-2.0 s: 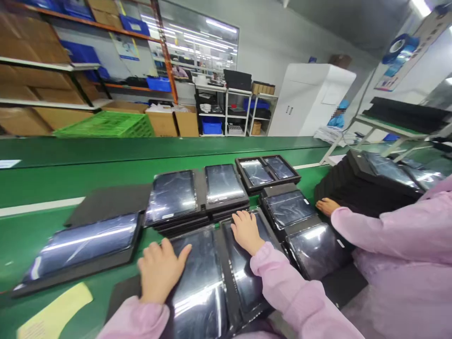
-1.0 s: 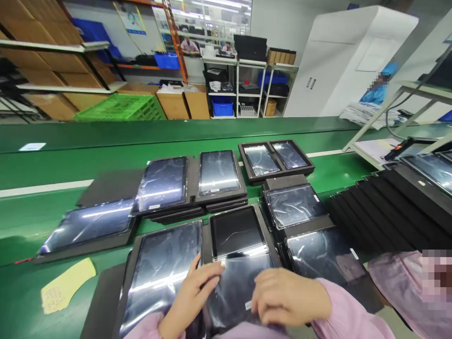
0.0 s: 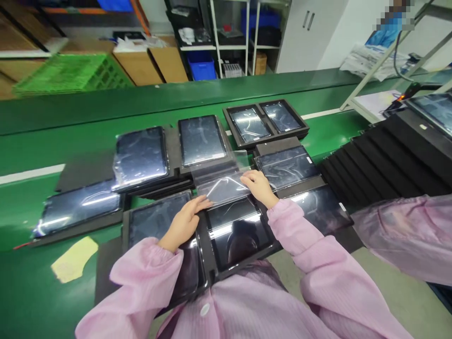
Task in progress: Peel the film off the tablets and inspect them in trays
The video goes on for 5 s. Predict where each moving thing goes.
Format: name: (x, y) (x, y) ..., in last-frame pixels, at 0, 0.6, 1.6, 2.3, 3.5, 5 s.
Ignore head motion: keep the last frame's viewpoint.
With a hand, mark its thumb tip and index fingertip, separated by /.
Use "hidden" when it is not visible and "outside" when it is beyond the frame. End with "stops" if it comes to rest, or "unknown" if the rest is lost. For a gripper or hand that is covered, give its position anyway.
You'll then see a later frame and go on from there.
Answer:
grey tablet with black screen: (161, 240) (161, 240) (151, 264) (110, 330) (159, 237) hidden
grey tablet with black screen: (237, 226) (240, 222) (162, 249) (145, 287) (172, 239) hidden
clear protective film: (222, 181) (237, 223) (151, 257) hidden (163, 244) hidden
left hand: (194, 216)/(207, 199) (203, 260)/(221, 260) (103, 263)/(105, 243) outside unknown
right hand: (244, 175)/(243, 182) (241, 202)/(249, 206) (155, 252)/(165, 231) (167, 335)/(162, 272) (189, 244)/(192, 234) unknown

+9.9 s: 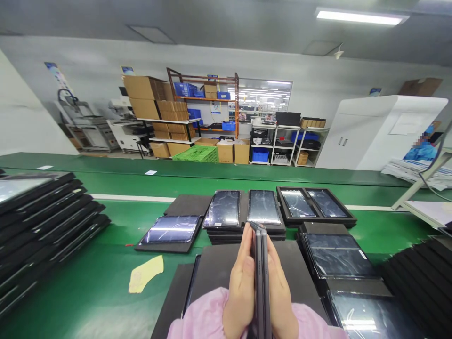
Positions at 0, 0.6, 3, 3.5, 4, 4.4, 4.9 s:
grey tablet with black screen: (259, 282) (256, 317) hidden (241, 281) (253, 271) (271, 253) (216, 294)
grey tablet with black screen: (266, 282) (261, 296) (289, 268) (281, 264) (281, 264) (281, 264) (290, 295)
clear protective film: hidden hidden (289, 268) (281, 264) (281, 264) (286, 283) (290, 296)
left hand: (247, 251)/(247, 226) (248, 247)/(252, 240) unknown
right hand: (268, 252)/(261, 230) (265, 259)/(261, 238) (288, 289)/(282, 269) (267, 263)/(279, 276) (252, 289)/(253, 304) (264, 277)/(263, 259) (296, 278)/(305, 269)

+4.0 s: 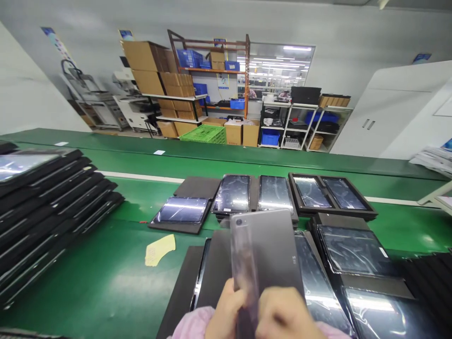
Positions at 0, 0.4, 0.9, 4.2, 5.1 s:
grey tablet with black screen: (267, 268) (288, 251) (225, 279) (236, 188) (236, 188)
grey tablet with black screen: (318, 282) (318, 282) (304, 293) (276, 191) (276, 191)
clear protective film: (318, 282) (309, 289) (303, 293) (276, 191) (276, 191)
left hand: (244, 300)/(246, 287) (272, 308)/(267, 258) (216, 264)/(212, 256) (222, 291)/(215, 266) outside
right hand: (268, 293)/(269, 310) (282, 280)/(279, 257) (309, 273)/(318, 264) (246, 240)/(244, 232) (242, 243)/(245, 235)

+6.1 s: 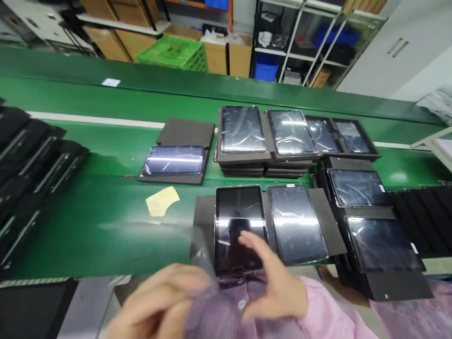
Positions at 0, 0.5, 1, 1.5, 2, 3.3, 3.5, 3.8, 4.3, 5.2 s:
clear protective film: (166, 250) (236, 247) (240, 231) (240, 230) (241, 230) (236, 226) stops
clear protective film: (297, 223) (297, 223) (297, 223) (297, 223) (297, 223) (307, 227) (324, 225) (380, 263) outside (329, 241)
left hand: (200, 294)/(206, 297) (209, 237)/(191, 210) (221, 210)/(221, 201) (221, 209)/(223, 200) (221, 210)/(224, 200) (281, 244)/(288, 239) (282, 241)/(289, 231) (280, 241)/(277, 226) (333, 268)/(332, 275) (281, 204)/(273, 187)
right hand: (247, 305)/(250, 238) (254, 228)/(249, 225) (263, 208)/(257, 199) (263, 206)/(258, 198) (263, 207)/(258, 198) (300, 186)/(297, 186) (305, 195)/(300, 199) (385, 277)/(373, 294) unknown

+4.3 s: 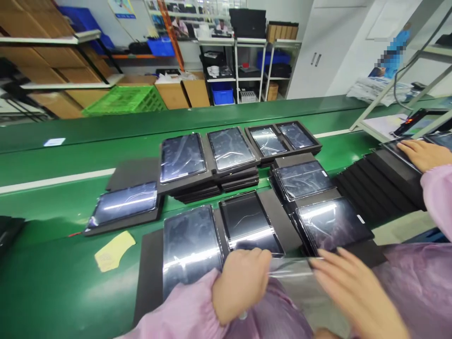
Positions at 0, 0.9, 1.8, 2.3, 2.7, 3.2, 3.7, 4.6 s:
grey tablet with black screen: (192, 252) (192, 252) (192, 252) (192, 252) (192, 252) (183, 263) (195, 261) (228, 266)
clear protective film: (192, 252) (192, 252) (192, 252) (192, 252) (192, 252) (186, 261) hidden hidden
grey tablet with black screen: (250, 231) (250, 231) (250, 231) (250, 231) (250, 231) (228, 242) (197, 253) (227, 256)
clear protective film: (293, 287) (252, 241) (249, 234) (250, 232) (250, 232) (226, 244) (193, 255) hidden
left hand: (264, 265)/(265, 272) (222, 216)/(216, 202) (221, 211)/(226, 206) (225, 212)/(226, 205) (257, 272)/(257, 243) (189, 255)/(189, 243) (165, 263)/(161, 250) (201, 286)/(196, 261)

